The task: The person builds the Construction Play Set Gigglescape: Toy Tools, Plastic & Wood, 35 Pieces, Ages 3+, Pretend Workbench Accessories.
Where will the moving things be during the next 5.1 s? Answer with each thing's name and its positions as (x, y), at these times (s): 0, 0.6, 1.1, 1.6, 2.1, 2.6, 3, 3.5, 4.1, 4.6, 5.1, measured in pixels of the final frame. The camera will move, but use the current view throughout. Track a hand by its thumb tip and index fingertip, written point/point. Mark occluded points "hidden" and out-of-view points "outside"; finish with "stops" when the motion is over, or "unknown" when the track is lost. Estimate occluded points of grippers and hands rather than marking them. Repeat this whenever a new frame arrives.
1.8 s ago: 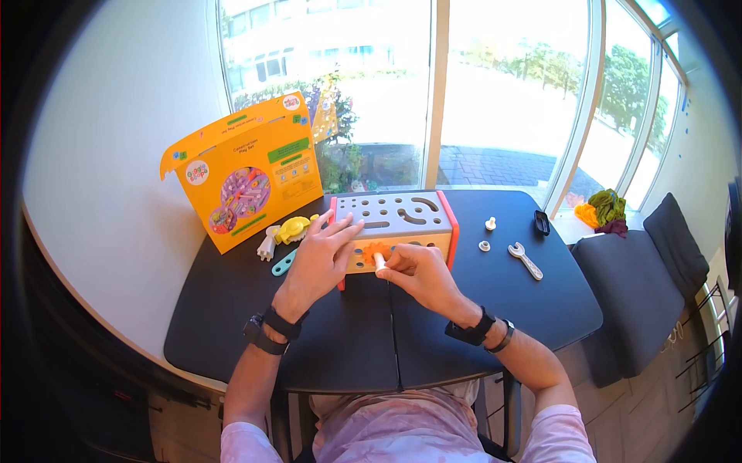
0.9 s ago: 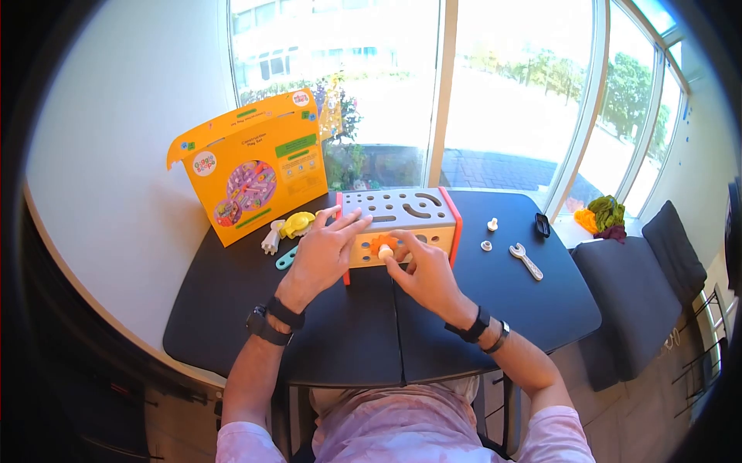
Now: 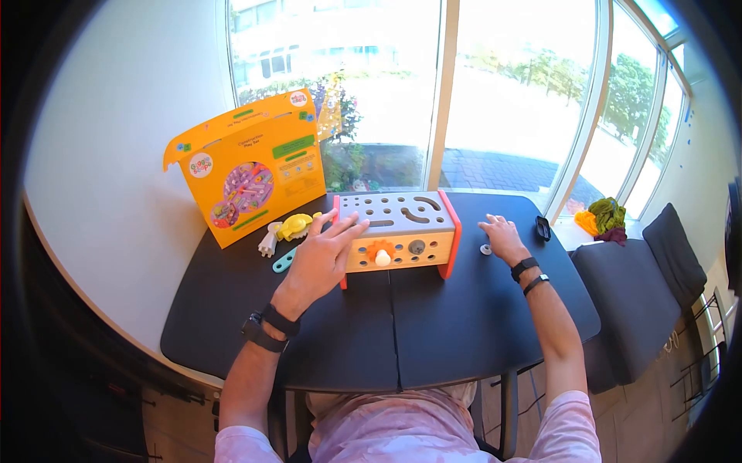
white toy bolt: (481, 208) (473, 194) (438, 209) stops
left hand: (346, 244)/(365, 223) (347, 245)/(365, 224) (346, 245)/(365, 224) (348, 246)/(365, 224) (349, 246)/(366, 224) (349, 246)/(366, 224) (348, 245)/(366, 224) (349, 245)/(366, 223) (349, 246)/(367, 224) (349, 246)/(367, 224) (326, 233)/(333, 204)
right hand: (491, 232)/(484, 224) (473, 198)/(471, 194) (443, 212)/(440, 206) (437, 217)/(441, 210) (437, 216)/(446, 210) (440, 217)/(450, 213) stops

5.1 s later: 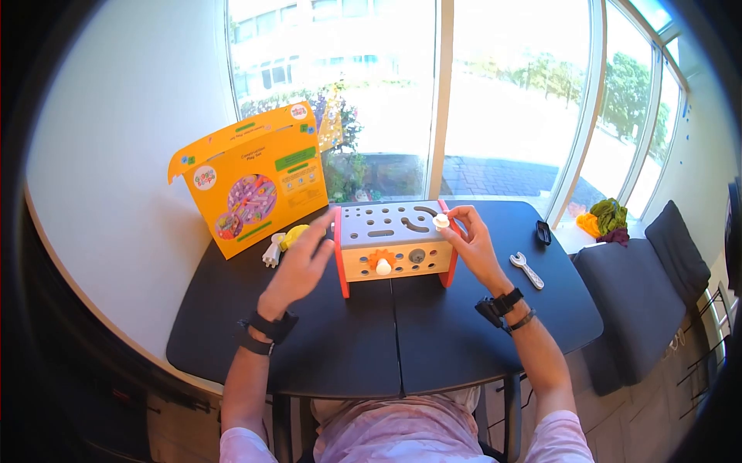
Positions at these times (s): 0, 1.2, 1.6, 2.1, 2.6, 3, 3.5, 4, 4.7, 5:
white toy bolt: (441, 221) (438, 190) stops
yellow toy circular saw: (290, 238) (295, 203) (339, 171) (347, 190) (349, 190) (374, 179) stops
teal strip with holes: (294, 268) (294, 268) (294, 268) (294, 268) (294, 268) (294, 268) (294, 268) (308, 254) (377, 233) (377, 231)
left hand: (329, 243)/(335, 215) (286, 231)/(283, 238) (345, 196)/(344, 186) (352, 210)/(352, 197) (350, 213)/(348, 203) (304, 255)/(295, 244) (288, 280)/(280, 272) (295, 268)/(296, 254) (358, 237)/(360, 219) (349, 238)/(350, 218)
right hand: (443, 229)/(449, 217) (439, 248)/(445, 211) stops

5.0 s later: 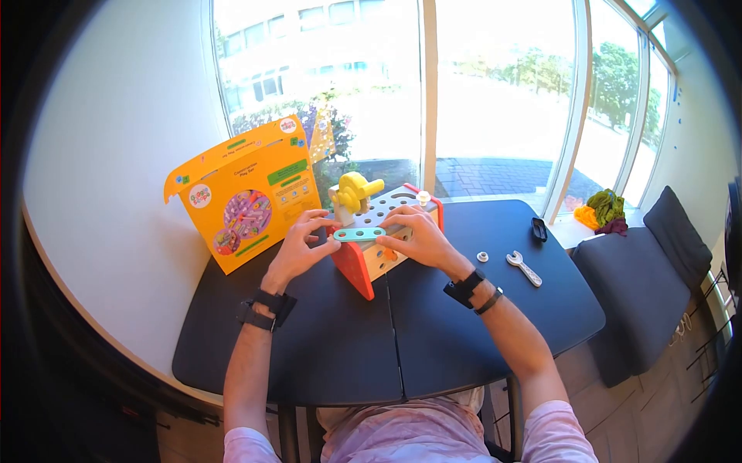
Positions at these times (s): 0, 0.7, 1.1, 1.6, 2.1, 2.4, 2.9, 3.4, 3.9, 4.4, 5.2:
teal strip with holes: (359, 234) (369, 228) (369, 226) stops
small gray toy nut: (482, 257) (482, 257) (482, 257) (482, 257) (482, 257) (482, 257) (482, 257) (438, 263) (395, 268) stops
gray toy wrench: (524, 267) (524, 267) (524, 267) (524, 267) (524, 267) (524, 267) (524, 267) (524, 267) (524, 267) (497, 256) (454, 238)
left hand: (339, 245)/(339, 225) (345, 241)/(343, 222) (348, 242)/(343, 223) (347, 242)/(343, 222) (347, 242)/(342, 222) (348, 241)/(342, 223) (318, 265)/(312, 240) (313, 343)/(305, 335) (333, 379)/(309, 377) stops
right hand: (381, 241)/(384, 227) (391, 232)/(391, 221) (390, 232)/(390, 221) (390, 232)/(390, 220) (389, 229)/(389, 216) (388, 226)/(389, 216) (454, 216)/(453, 216) (432, 286)/(440, 262) (413, 277)/(412, 260) (508, 258)/(516, 253) (472, 245)/(462, 238)

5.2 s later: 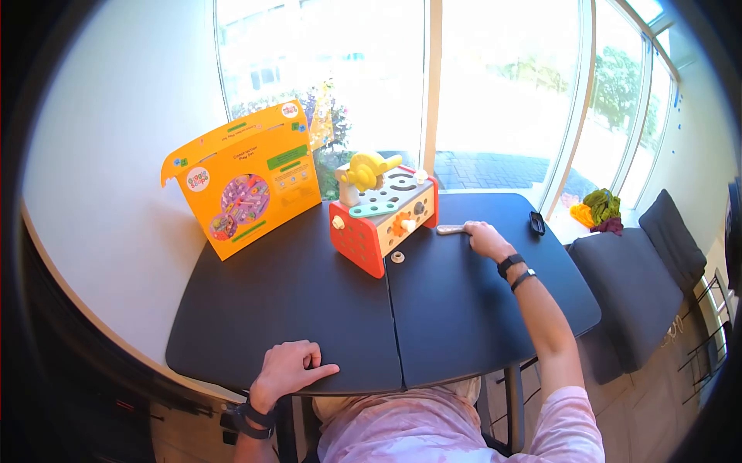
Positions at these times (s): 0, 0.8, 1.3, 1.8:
gray toy wrench: (456, 229) (409, 239) stops
right hand: (474, 236)/(464, 229) (428, 246)/(417, 243) (427, 198)/(414, 175) (415, 215)/(400, 202)

